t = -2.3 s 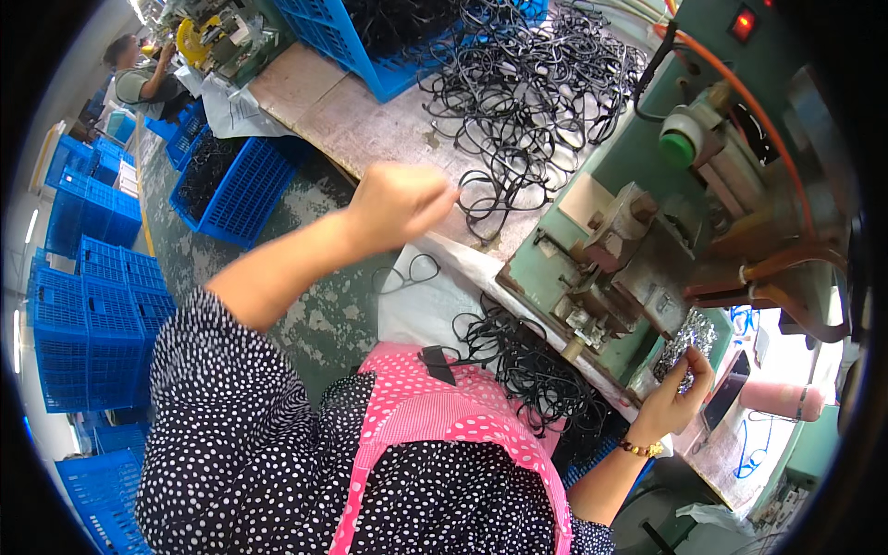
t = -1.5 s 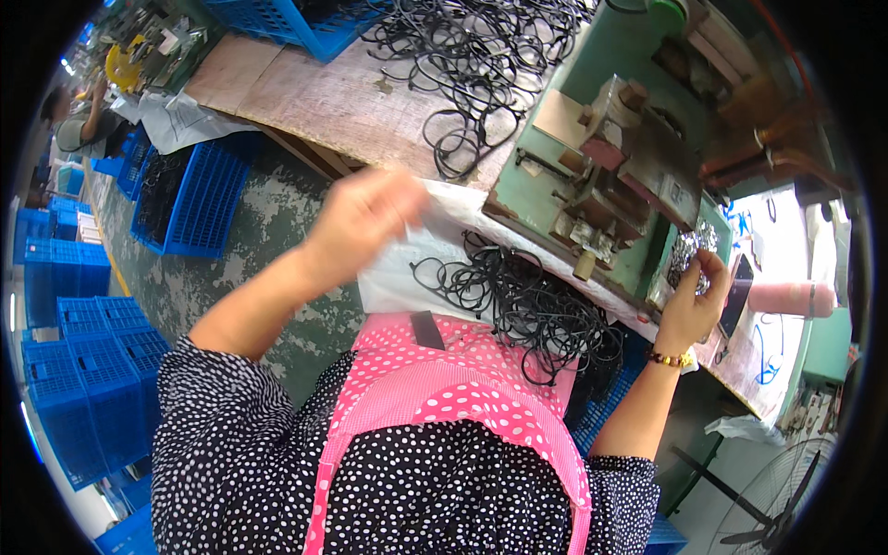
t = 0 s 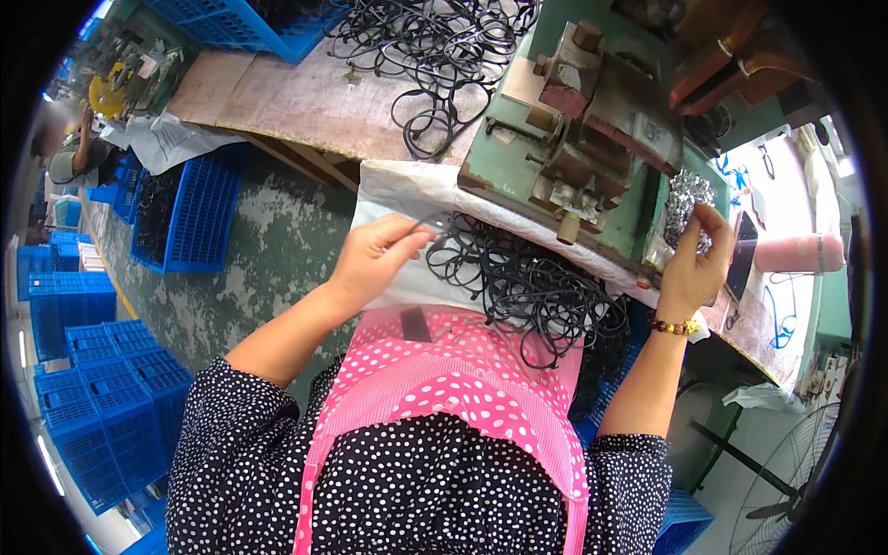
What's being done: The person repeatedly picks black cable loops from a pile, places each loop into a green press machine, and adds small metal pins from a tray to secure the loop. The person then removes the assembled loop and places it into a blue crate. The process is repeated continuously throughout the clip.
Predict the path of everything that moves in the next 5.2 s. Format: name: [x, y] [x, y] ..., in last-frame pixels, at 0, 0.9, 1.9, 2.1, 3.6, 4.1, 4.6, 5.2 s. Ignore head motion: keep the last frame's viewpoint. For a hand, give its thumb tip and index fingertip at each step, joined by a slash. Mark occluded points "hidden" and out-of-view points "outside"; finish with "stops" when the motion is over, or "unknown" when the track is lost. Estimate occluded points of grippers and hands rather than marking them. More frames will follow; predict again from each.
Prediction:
black plastic eyeglass frame: [444, 243] [486, 267] [478, 272] [475, 263] [493, 293] [493, 292] [506, 255] [504, 250]
left hand: [424, 241]/[428, 241] [487, 272]/[497, 282] [484, 274]/[493, 286] [482, 269]/[491, 282] [470, 265]/[476, 279] [460, 271]/[468, 286] [434, 235]/[467, 250] [432, 255]/[461, 263]
right hand: [695, 219]/[699, 208] [700, 216]/[704, 209] [695, 217]/[697, 212] [696, 220]/[699, 211] [672, 227]/[676, 223] [678, 224]/[679, 217] [690, 226]/[689, 215] [689, 227]/[689, 215]

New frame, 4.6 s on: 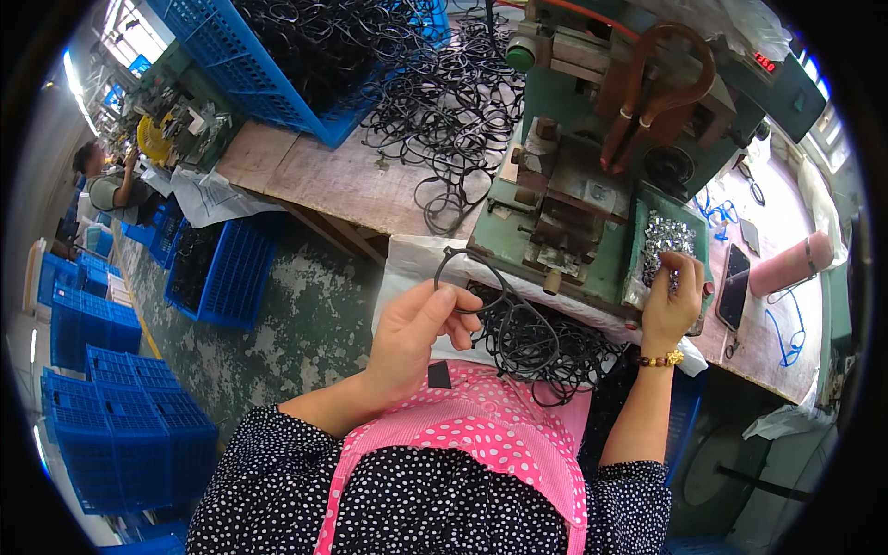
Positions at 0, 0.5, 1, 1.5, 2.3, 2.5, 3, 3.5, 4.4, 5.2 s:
black plastic eyeglass frame: [494, 298] [497, 295] [463, 305] [451, 313] [441, 311] [446, 285] [446, 289] [446, 289] hidden hidden
black plastic eyeglass frame: hidden hidden hidden hidden [477, 330] [477, 330] [480, 330] [466, 326] [449, 302] [445, 297]
left hand: [445, 289]/[471, 302] [444, 304]/[467, 312] [427, 306]/[442, 313] [416, 302]/[430, 316] [409, 300]/[422, 310] [418, 293]/[432, 299] [457, 344]/[463, 335] [442, 336]/[448, 328] [416, 290]/[422, 282] [412, 286]/[417, 282]

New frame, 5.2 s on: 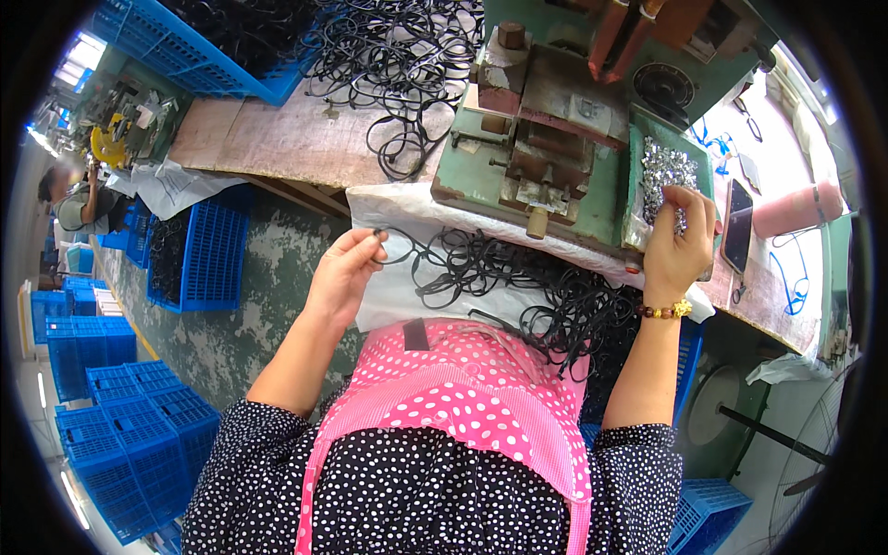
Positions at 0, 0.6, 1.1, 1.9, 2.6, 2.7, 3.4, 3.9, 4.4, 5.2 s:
black plastic eyeglass frame: [415, 250] [455, 277] [428, 243] [428, 243] [428, 243] [428, 243] hidden hidden hidden hidden
black plastic eyeglass frame: hidden hidden hidden hidden [391, 92] [377, 111] [445, 20] [586, 117] [613, 162] [650, 136]
left hand: [376, 242]/[381, 237] [428, 281]/[434, 273] [397, 279]/[394, 256] [401, 292]/[400, 278] [368, 72]/[368, 71] [349, 61]/[363, 63] outside [573, 107]/[589, 88] [601, 141]/[603, 95] [488, 104]/[488, 70]
right hand: [672, 204]/[669, 193] [674, 201]/[670, 188] [675, 202]/[671, 189] [666, 211]/[668, 210] [667, 203]/[674, 191] [668, 196]/[678, 184] [578, 120]/[621, 82] [652, 153]/[666, 125] [720, 203]/[734, 185] [654, 201]/[661, 195]

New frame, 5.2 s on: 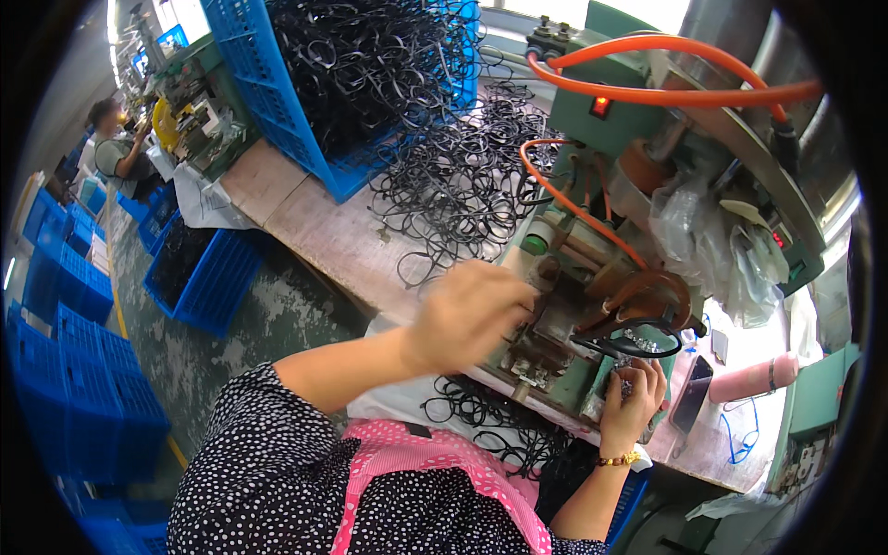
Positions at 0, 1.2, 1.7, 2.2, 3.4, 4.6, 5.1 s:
black plastic eyeglass frame: [427, 261] [415, 242] [515, 226] [548, 265] [601, 329] [612, 332] hidden
black plastic eyeglass frame: hidden hidden hidden hidden hidden [429, 274] [440, 294]
left hand: [516, 307]/[525, 288] [428, 213]/[427, 211] [509, 243]/[523, 234] [546, 291]/[558, 284] [562, 343]/[572, 323] [420, 279]/[430, 256] [423, 291]/[420, 233]
right hand: [619, 377]/[626, 373] [634, 380]/[636, 371] [613, 356]/[620, 347] [583, 333]/[621, 301] [627, 360]/[637, 347] [637, 374]/[637, 370] [622, 375]/[628, 371]

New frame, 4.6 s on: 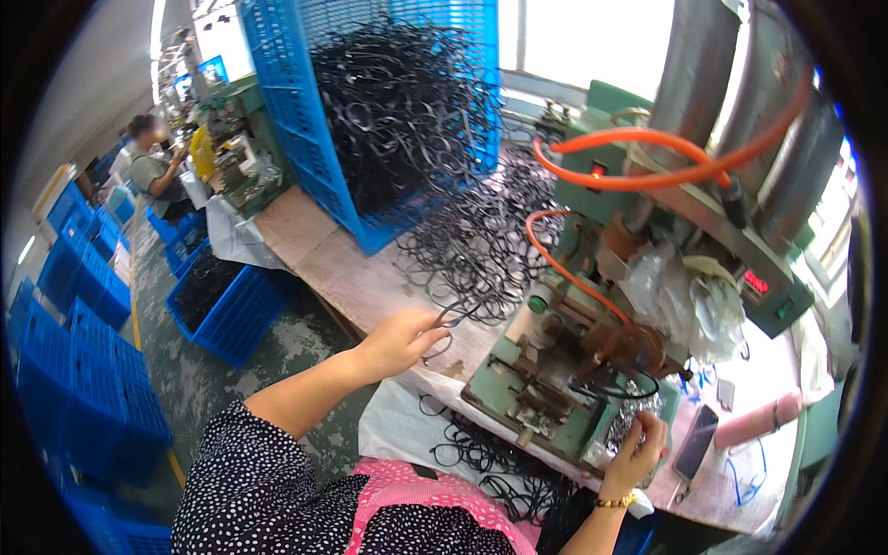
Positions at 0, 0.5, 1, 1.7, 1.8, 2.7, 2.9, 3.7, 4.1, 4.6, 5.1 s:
black plastic eyeglass frame: [447, 327] [455, 345] [524, 354] [563, 350] [588, 374] [619, 393] [624, 391] [614, 388] [614, 388] hidden hidden
black plastic eyeglass frame: hidden hidden hidden hidden hidden hidden hidden [498, 297] [455, 339] [455, 315] [557, 291]
left hand: [438, 331]/[448, 311] [440, 341]/[441, 290] [493, 356]/[513, 340] [547, 366]/[556, 356] [558, 385]/[566, 372] [583, 402]/[587, 382] [588, 402]/[588, 381] [497, 302]/[496, 294] [462, 326]/[452, 327] [447, 307]/[453, 314] [539, 297]/[546, 283]
right hand: [638, 422]/[638, 419] [621, 423]/[626, 418] [591, 390]/[609, 372] [584, 385]/[620, 356] [597, 391]/[627, 366] [622, 428]/[628, 424] [643, 423]/[644, 422] [639, 432]/[648, 421] [634, 437]/[635, 431] [627, 419]/[632, 413] [577, 382]/[614, 356]

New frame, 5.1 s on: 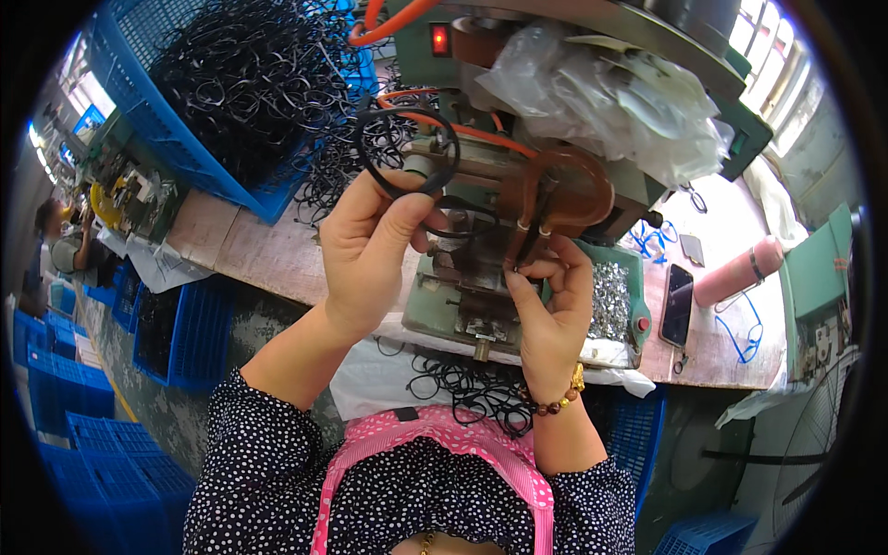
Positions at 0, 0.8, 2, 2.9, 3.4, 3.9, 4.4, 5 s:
black plastic eyeglass frame: [427, 180] [542, 259] [551, 280] [551, 280] hidden hidden hidden hidden
black plastic eyeglass frame: hidden hidden [346, 186] [426, 278] [409, 170] [523, 251] [526, 274] [526, 285]
left hand: [418, 196]/[424, 177] [513, 283]/[507, 267] [341, 195]/[353, 179] [431, 303]/[444, 285] [385, 189]/[401, 174] [496, 276]/[497, 266] [496, 290]/[500, 271] [508, 309]/[507, 277]
right hand: [514, 276]/[548, 236] [632, 299]/[650, 276] [605, 308]/[605, 301] [598, 307]/[598, 298] [514, 278]/[545, 237] [567, 283]/[585, 249] [673, 320]/[686, 302] [643, 315]/[648, 302]

